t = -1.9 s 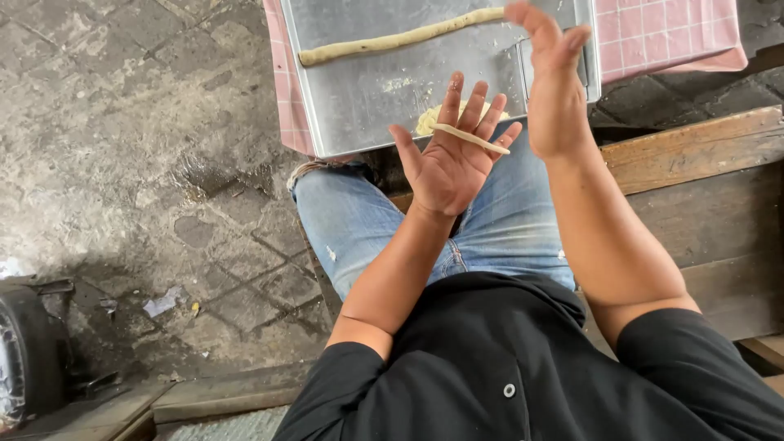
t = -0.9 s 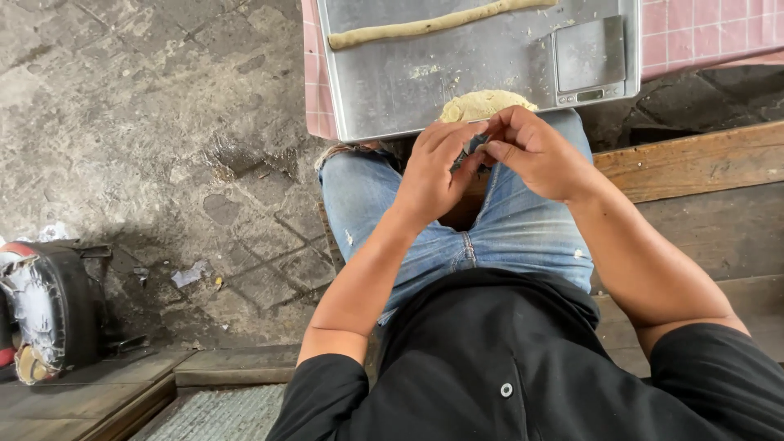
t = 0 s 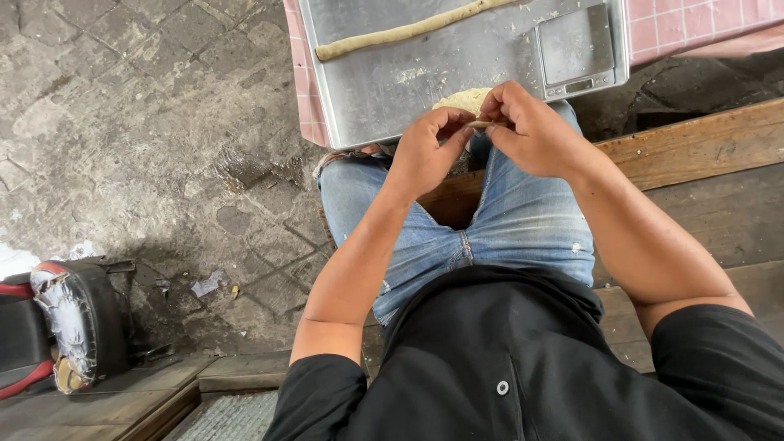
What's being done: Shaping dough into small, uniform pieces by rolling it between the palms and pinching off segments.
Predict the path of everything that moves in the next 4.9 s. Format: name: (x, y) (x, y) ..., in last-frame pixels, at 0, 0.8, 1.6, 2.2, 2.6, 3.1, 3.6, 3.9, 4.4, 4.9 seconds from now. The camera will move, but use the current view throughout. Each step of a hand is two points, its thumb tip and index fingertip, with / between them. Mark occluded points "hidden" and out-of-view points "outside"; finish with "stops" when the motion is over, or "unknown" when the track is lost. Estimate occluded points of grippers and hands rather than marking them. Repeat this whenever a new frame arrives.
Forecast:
thin dough strand: (479, 124) (457, 131) (455, 132) (455, 136) (460, 144) (465, 145) stops
left hand: (473, 125)/(476, 117) (449, 121)/(451, 119) (450, 130)/(450, 130) (450, 139)/(453, 137) (459, 140)/(460, 135) (459, 136)/(461, 137) (458, 138)/(459, 135) (459, 139)/(461, 134) (459, 141)/(459, 137) (473, 146)/(472, 136)
right hand: (496, 130)/(490, 113) (455, 142)/(462, 122) (461, 130)/(460, 128) (461, 135)/(456, 133) (463, 134)/(462, 133) (458, 155)/(468, 138) (466, 149)/(462, 140) (471, 147)/(467, 142) (477, 153)/(476, 128) (478, 143)/(478, 139)

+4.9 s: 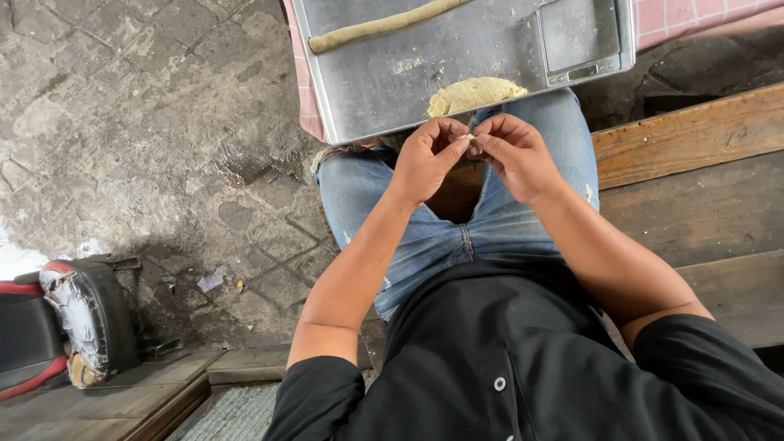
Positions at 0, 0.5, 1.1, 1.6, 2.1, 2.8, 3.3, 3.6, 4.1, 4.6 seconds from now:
left hand: (474, 140)/(472, 130) (461, 134)/(460, 127) (466, 134)/(465, 131) (469, 134)/(467, 130) (475, 142)/(474, 130) (473, 135)/(466, 126) (473, 137)/(468, 124) (473, 144)/(472, 130) (481, 147)/(486, 138) (472, 136)/(469, 122)
right hand: (479, 136)/(479, 132) (490, 144)/(483, 119) (473, 146)/(469, 143) (480, 139)/(486, 134) (490, 136)/(498, 129) (480, 142)/(472, 141) (480, 144)/(480, 138) (489, 143)/(496, 133) (494, 139)/(501, 129) (519, 116)/(498, 113)

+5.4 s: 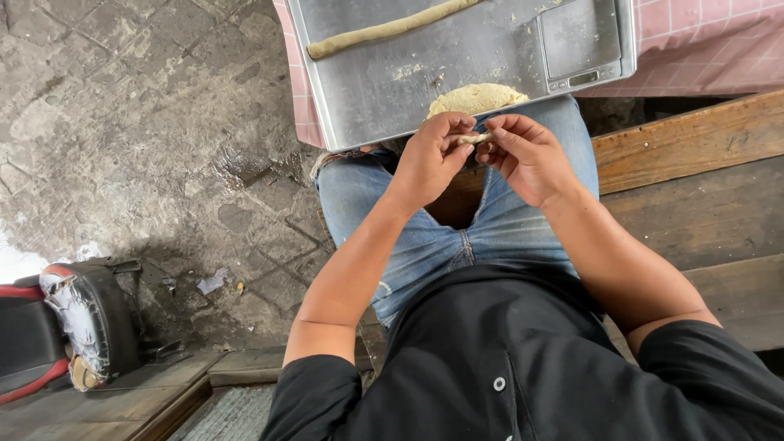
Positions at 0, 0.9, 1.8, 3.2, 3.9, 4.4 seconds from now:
thin dough strand: (473, 138) hidden outside outside hidden hidden
left hand: (468, 145)/(469, 120) (471, 120)/(494, 102) (479, 175)/(476, 162) (484, 175)/(481, 163) (486, 145)/(480, 132) (504, 159)/(504, 146)
right hand: (496, 131)/(491, 125) (480, 121)/(480, 115) outside outside outside outside

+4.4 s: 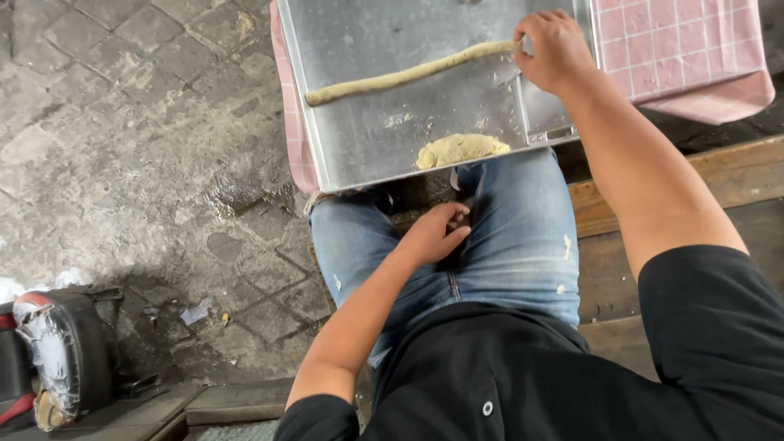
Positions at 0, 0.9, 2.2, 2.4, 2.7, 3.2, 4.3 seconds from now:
small dough piece: hidden hidden (507, 76) (523, 71) (523, 74) (531, 106) (438, 231)
left hand: (467, 229)/(467, 212) (458, 248)/(451, 231) (462, 249)/(452, 243) (462, 250)/(453, 242) (459, 255)/(454, 240) (458, 261)/(451, 246) (438, 231)/(433, 231)
right hand: (517, 50)/(519, 40) (500, 78)/(501, 70) (504, 78)/(504, 80) (521, 78)/(510, 66) (533, 69)/(532, 54) (534, 116)/(539, 87) (443, 233)/(440, 223)

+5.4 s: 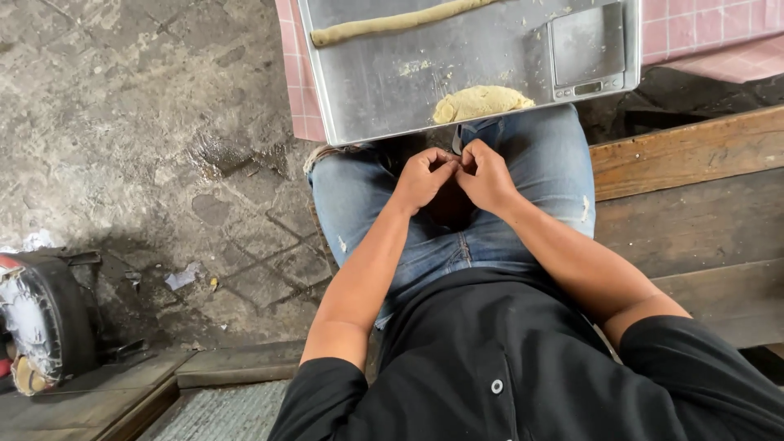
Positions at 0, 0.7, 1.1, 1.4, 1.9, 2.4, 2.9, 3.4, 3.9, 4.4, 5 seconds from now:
left hand: (455, 162)/(457, 160) (451, 158)/(455, 155) (443, 151)/(447, 146) (447, 155)/(450, 150) (450, 157)/(452, 153) stops
right hand: (456, 169)/(466, 164) (455, 159)/(455, 155) (455, 155)/(458, 146) (454, 156)/(454, 154) (454, 157)/(451, 149) (460, 160)/(469, 135) (455, 156)/(456, 156) (456, 159)/(455, 157) (463, 152)/(456, 153) (462, 152)/(456, 147) (458, 158)/(455, 155)

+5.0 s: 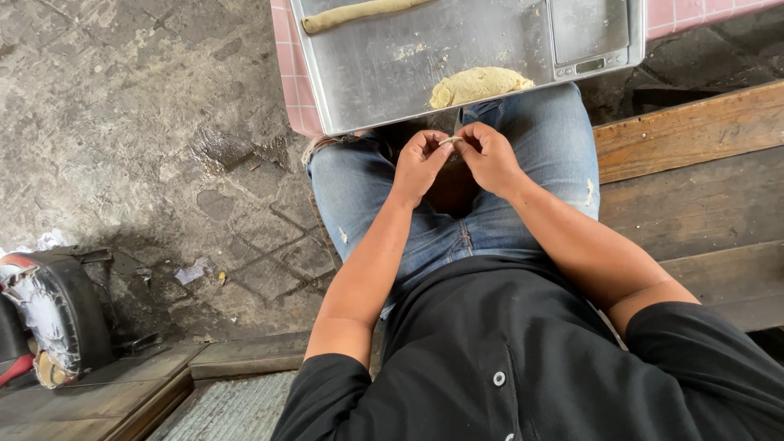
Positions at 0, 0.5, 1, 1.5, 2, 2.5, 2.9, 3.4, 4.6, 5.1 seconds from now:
left hand: (452, 143)/(449, 139) (448, 142)/(450, 136) (453, 143)/(455, 142) (457, 143)/(458, 137) (446, 142)/(454, 134) (442, 143)/(445, 136) (446, 145)/(447, 133) (444, 145)/(440, 137) (439, 138)/(452, 149) (451, 139)/(457, 157)
right hand: (457, 143)/(454, 140) (459, 145)/(459, 130) (459, 146)/(460, 126) (459, 145)/(462, 117) (455, 143)/(453, 134) (459, 153)/(454, 146) (455, 150)/(455, 142) (458, 148)/(451, 142) (455, 143)/(450, 138) (457, 141)/(448, 135)

